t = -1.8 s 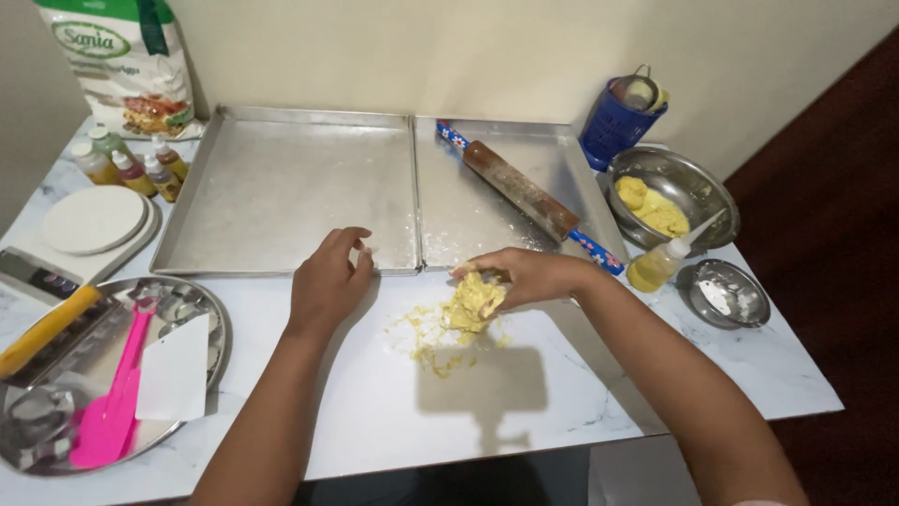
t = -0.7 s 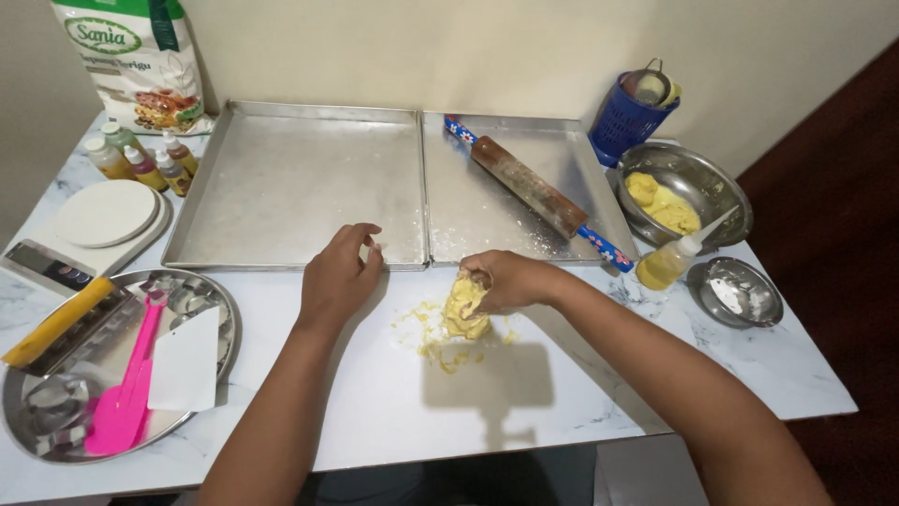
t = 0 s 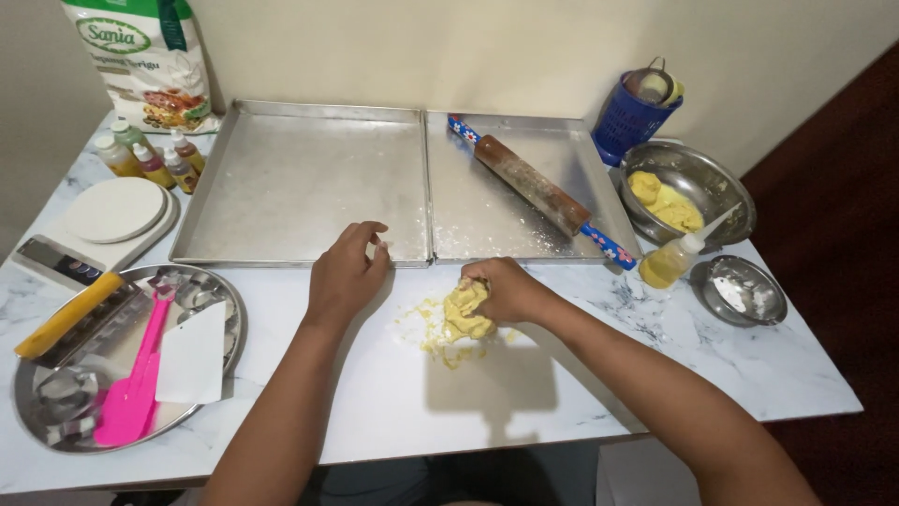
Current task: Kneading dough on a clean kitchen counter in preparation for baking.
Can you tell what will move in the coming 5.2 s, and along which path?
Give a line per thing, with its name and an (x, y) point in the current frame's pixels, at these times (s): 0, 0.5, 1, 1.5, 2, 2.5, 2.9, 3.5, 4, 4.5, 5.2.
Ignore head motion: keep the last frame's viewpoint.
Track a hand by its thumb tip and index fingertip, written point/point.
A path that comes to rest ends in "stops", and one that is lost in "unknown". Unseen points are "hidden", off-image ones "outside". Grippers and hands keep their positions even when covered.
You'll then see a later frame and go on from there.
lump of yellow dough: (468, 311) (470, 312) (471, 313) (472, 318) (467, 316) (473, 327) (481, 334) (482, 362) (492, 298) (449, 296) (452, 307)
right hand: (473, 317)/(466, 296) (490, 305)/(458, 290) (466, 290)/(464, 290) (479, 313)/(468, 301) (476, 327)/(463, 298) (493, 334)/(470, 312) (492, 328)/(471, 310) (487, 384)/(481, 345) (496, 314)/(494, 280) (453, 312)/(450, 271) (469, 322)/(455, 295)

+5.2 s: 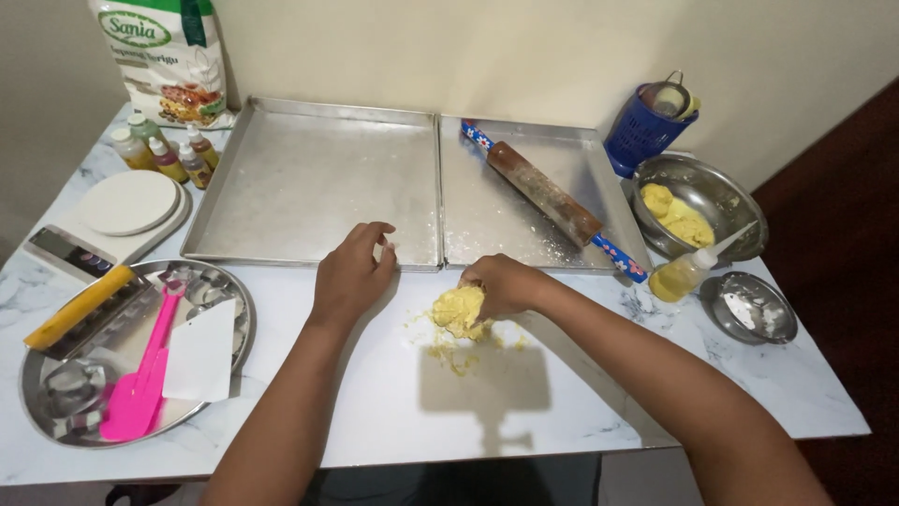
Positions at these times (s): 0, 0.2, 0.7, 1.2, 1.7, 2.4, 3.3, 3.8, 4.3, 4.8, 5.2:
lump of yellow dough: (459, 311) (457, 312) (459, 311) (447, 321) (467, 312) (512, 326) (485, 329) (502, 324) (488, 331) (493, 340) (515, 304)
right hand: (476, 326)/(463, 298) (474, 326)/(463, 299) (476, 318)/(460, 273) (454, 331)/(432, 307) (467, 328)/(455, 298) (537, 334)/(502, 304) (513, 328)/(497, 321) (519, 323)/(503, 293) (513, 359)/(471, 313) (515, 357)/(471, 319) (509, 337)/(505, 286)

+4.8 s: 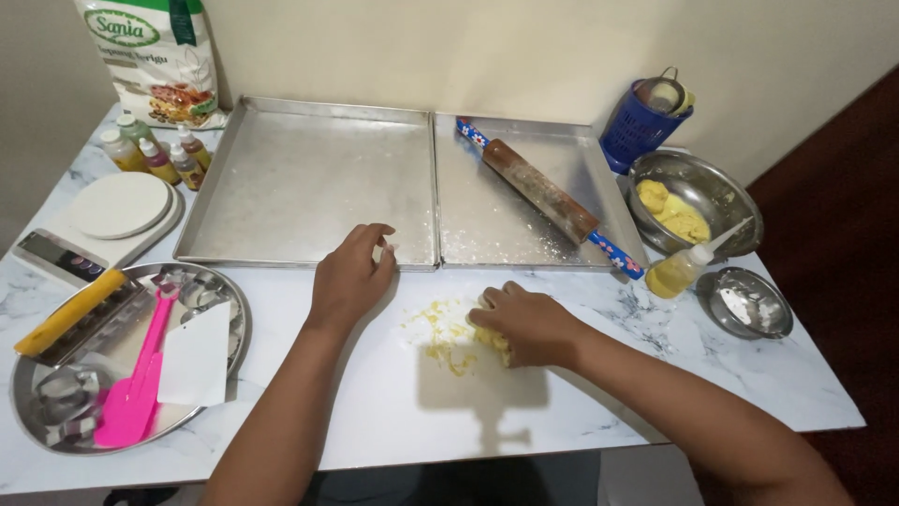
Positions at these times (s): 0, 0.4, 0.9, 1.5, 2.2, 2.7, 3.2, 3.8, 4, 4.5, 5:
lump of yellow dough: (492, 340) (514, 304) (454, 313) (452, 325) (452, 322) (445, 324) (442, 321) (450, 317) stops
left hand: (390, 249)/(389, 233) (388, 250)/(389, 235) (387, 248)/(387, 234) (387, 249)/(387, 234) (385, 251)/(384, 235) (386, 250)/(385, 235) (386, 250)/(386, 235) (385, 251)/(385, 236) (388, 253)/(387, 238) (410, 268)/(410, 251) (421, 285)/(416, 272)
right hand: (514, 357)/(470, 319) (508, 338)/(504, 286) (457, 336)/(447, 305) (479, 320)/(451, 302) (481, 318)/(455, 278) (467, 313)/(452, 301) (457, 308)/(434, 296) (485, 301)/(460, 277) (491, 305)/(468, 274) (685, 307)/(663, 273) (748, 313)/(734, 288)

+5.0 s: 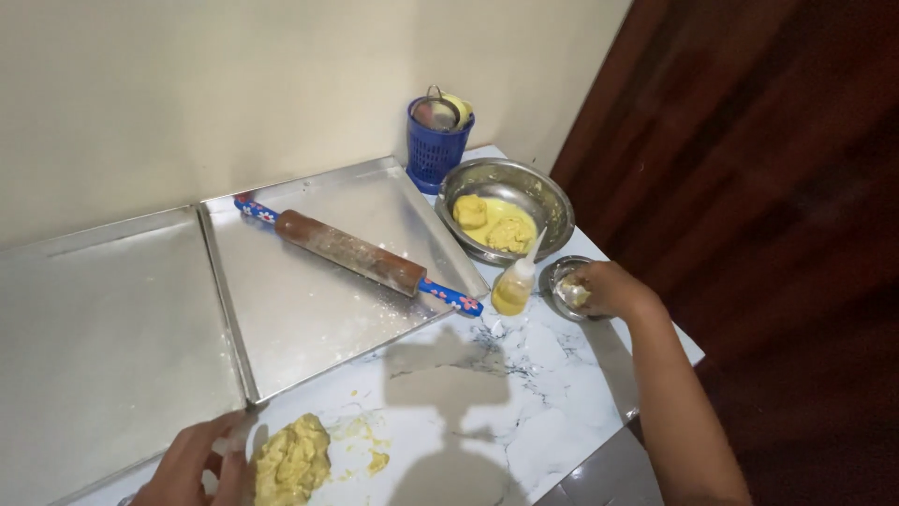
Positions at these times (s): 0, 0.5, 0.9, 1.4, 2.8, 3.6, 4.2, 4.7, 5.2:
lump of yellow dough: (291, 460) (291, 460) (291, 460) (291, 460) (291, 460) (292, 465) (294, 463) (293, 452) (311, 430)
left hand: (242, 440)/(234, 420) (256, 440)/(248, 418) (252, 442)/(243, 418) (246, 446)/(236, 421) (158, 452)/(156, 420) (135, 451)/(134, 420) stops
right hand: (588, 303)/(570, 283) (594, 300)/(568, 283) (579, 302)/(561, 279) (581, 297)/(567, 280) (284, 470)/(237, 480) (304, 481)/(254, 467) (308, 502)/(260, 457) (301, 503)/(263, 456) (322, 465)/(288, 425)

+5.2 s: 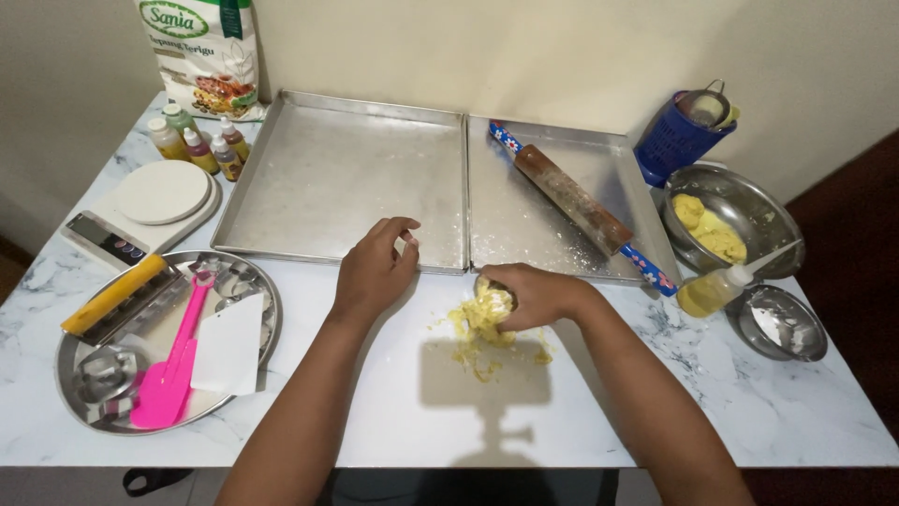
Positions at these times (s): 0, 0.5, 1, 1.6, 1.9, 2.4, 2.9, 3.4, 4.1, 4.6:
lump of yellow dough: (486, 309) (527, 317) (535, 326) (518, 329) (523, 328) (525, 327) (526, 334) (523, 330) (524, 336) (532, 350)
right hand: (501, 329)/(484, 290) (547, 344)/(518, 282) (553, 356)/(515, 300) (537, 340)/(511, 320) (549, 351)/(512, 318) (552, 319)/(513, 286) (536, 322)/(527, 320) (557, 348)/(533, 329) (556, 360)/(511, 311) (552, 376)/(528, 321)

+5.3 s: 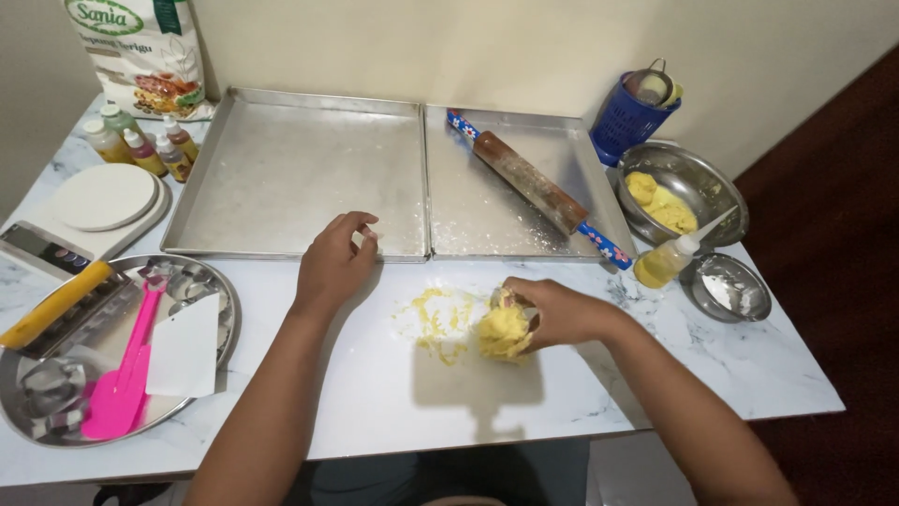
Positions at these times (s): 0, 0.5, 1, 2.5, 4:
lump of yellow dough: (503, 330) (490, 282) (416, 294) (428, 298) (428, 298)
right hand: (514, 352)/(503, 307) (505, 290)/(504, 265) (433, 318)/(433, 256) (513, 363)/(491, 307) (509, 318)/(493, 303)

